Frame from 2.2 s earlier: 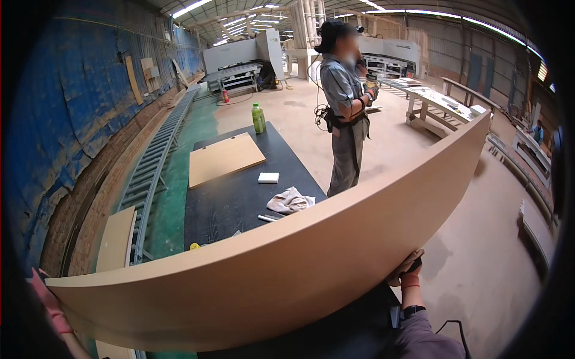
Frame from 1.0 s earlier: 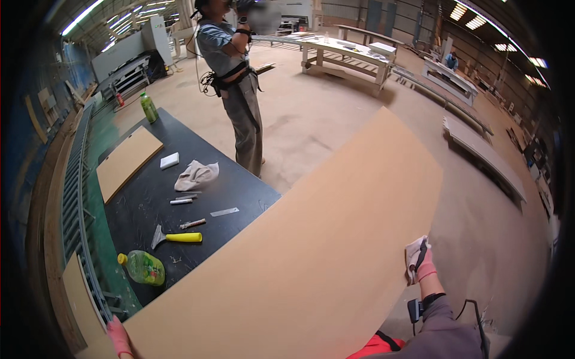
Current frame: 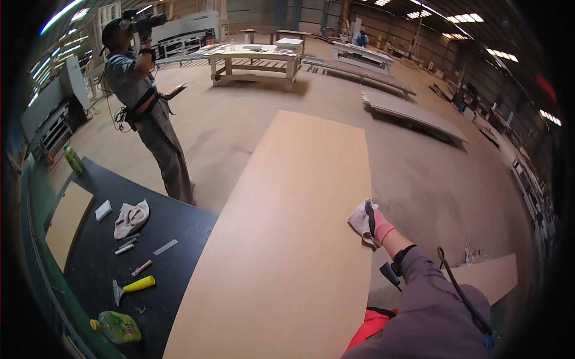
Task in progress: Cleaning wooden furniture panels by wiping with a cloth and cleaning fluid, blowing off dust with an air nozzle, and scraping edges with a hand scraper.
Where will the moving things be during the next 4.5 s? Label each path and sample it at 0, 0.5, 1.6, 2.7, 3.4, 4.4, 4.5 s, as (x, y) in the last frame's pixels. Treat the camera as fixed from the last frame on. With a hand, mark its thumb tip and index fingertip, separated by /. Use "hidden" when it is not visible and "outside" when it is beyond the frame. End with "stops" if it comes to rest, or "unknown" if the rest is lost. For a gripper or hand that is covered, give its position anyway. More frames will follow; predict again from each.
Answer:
long light wooden panel: (287, 247) (270, 263) (289, 207) (289, 219) (287, 216) (291, 191) (292, 188)
white wiping cloth: (361, 220) (361, 236) (354, 130) (343, 133) (334, 129) (295, 121) (290, 121)
left hand: outside outside (227, 184)/(215, 186) (217, 196)/(206, 198) (218, 192)/(208, 194) (233, 193)/(222, 191) (235, 192)/(224, 190)
right hand: (368, 203)/(366, 211) (372, 241)/(366, 238) (354, 135)/(356, 128) (342, 139)/(340, 131) (327, 131)/(326, 126) (297, 127)/(295, 119) (291, 126)/(289, 118)

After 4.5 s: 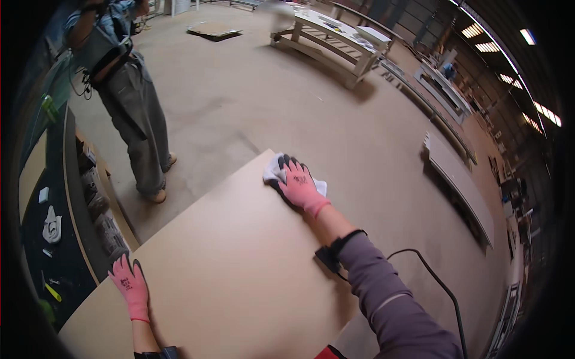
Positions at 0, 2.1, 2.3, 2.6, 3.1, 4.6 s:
long light wooden panel: (220, 287) hidden hidden (202, 299) (201, 299) (184, 302)
white wiping cloth: (283, 173) (179, 238) (179, 240) (223, 200) (230, 189) (115, 292)
right hand: (278, 184)/(285, 164) (156, 254)/(156, 235) (163, 260)/(161, 239) (204, 215)/(202, 194) (208, 207)/(206, 184) (113, 319)/(102, 299)

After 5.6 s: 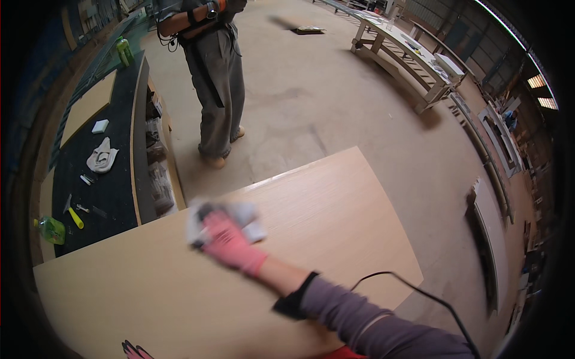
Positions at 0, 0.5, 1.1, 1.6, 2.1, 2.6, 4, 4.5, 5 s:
long light wooden panel: (220, 278) (179, 293) (113, 313) (103, 300) (116, 317) (110, 349) outside hidden (70, 317)
white wiping cloth: (223, 223) (264, 194) (158, 225) (76, 286) (260, 284) outside outside (82, 344) (111, 318)
left hand: (135, 352)/(125, 343) (142, 349)/(129, 344) (109, 339)/(97, 331) (99, 335)/(88, 329) (99, 329)/(88, 323) (96, 325)/(87, 319) (89, 334)/(87, 325) unknown
right hand: (204, 244)/(207, 221) (256, 208)/(257, 188) (148, 233)/(151, 214) (75, 301)/(69, 288) (239, 280)/(255, 270) outside/(188, 358) outside/(110, 355) unknown

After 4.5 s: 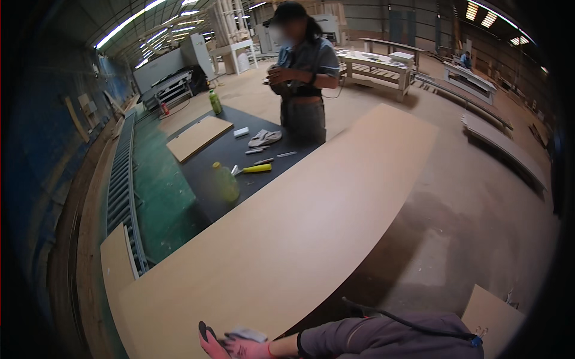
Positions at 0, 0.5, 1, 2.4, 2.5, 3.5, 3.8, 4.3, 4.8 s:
long light wooden panel: (292, 233) (272, 238) (271, 243) (294, 167) stops
white wiping cloth: (246, 337) (321, 214) (284, 190) (355, 161) (309, 163) (263, 176) (267, 177) (263, 174) (266, 180)
green bottle with yellow cap: (225, 184) (225, 184) (225, 184) (225, 184) (225, 184) (237, 185) (234, 183) (234, 184) (222, 180)
left hand: (209, 329)/(206, 325) (201, 342)/(187, 341) (200, 346)/(185, 343) (226, 212)/(208, 203) (222, 206)/(201, 198) (239, 198)/(234, 182) (236, 198)/(238, 182) (234, 198)/(232, 181) (224, 192)/(210, 185)
right hand: outside/(224, 354) (312, 219)/(311, 204) (275, 194)/(275, 186) (342, 155)/(350, 148) (301, 168)/(304, 166) (261, 178)/(259, 168) (262, 182)/(266, 166) (256, 170)/(255, 164) (280, 169)/(268, 170)

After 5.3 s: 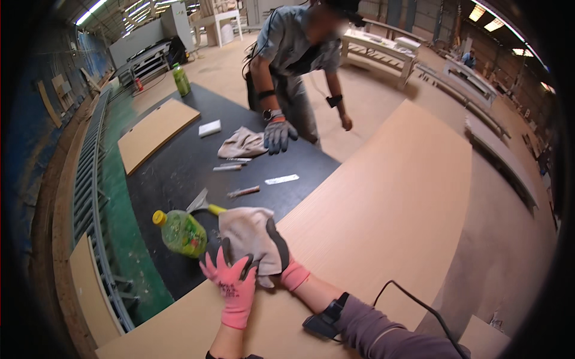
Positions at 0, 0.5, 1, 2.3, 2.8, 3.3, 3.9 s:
long light wooden panel: (337, 251) (337, 251) (322, 271) (218, 354) outside outside outside
white wiping cloth: (250, 239) (262, 232) (371, 169) (268, 253) (134, 331) hidden (110, 340)
left hand: (254, 272)/(247, 262) (219, 284)/(213, 284) (143, 313)/(143, 320) outside unknown
right hand: (255, 242)/(246, 218) (279, 216)/(258, 213) (385, 163)/(374, 164) (261, 261)/(262, 238) (135, 338)/(125, 322) unknown

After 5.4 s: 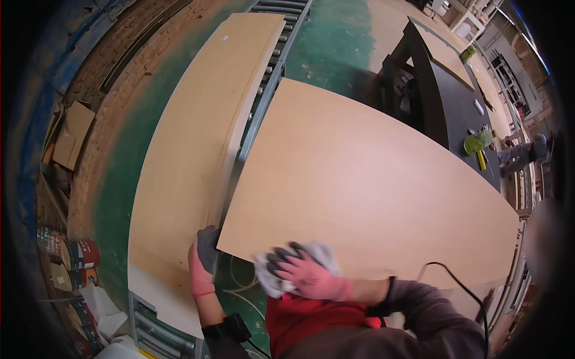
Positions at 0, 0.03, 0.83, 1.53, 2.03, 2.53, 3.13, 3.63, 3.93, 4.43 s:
long light wooden panel: (377, 193) (383, 194) (437, 226) (470, 238) (452, 234) (460, 231) (448, 231) (454, 219) (452, 207) (453, 211)
white wiping cloth: (292, 267) (282, 263) (467, 279) (433, 230) (469, 275) (469, 229) (499, 266) (514, 147) (492, 137) (502, 143)
left hand: (206, 236)/(214, 229) (210, 233)/(220, 227) (310, 228)/(301, 210) (426, 205)/(427, 195) (420, 137)/(414, 123) (425, 136)/(416, 131) (422, 139)/(415, 134) (425, 143)/(418, 141) (431, 146)/(423, 144) (431, 143)/(422, 142)
right hand: (296, 288)/(279, 266) (281, 284)/(264, 261) (465, 274)/(468, 276) (415, 233)/(426, 215) (458, 276)/(466, 274) (457, 233)/(462, 219) (503, 264)/(501, 264) (516, 147)/(515, 140) (485, 145)/(488, 130) (498, 174)/(508, 160)

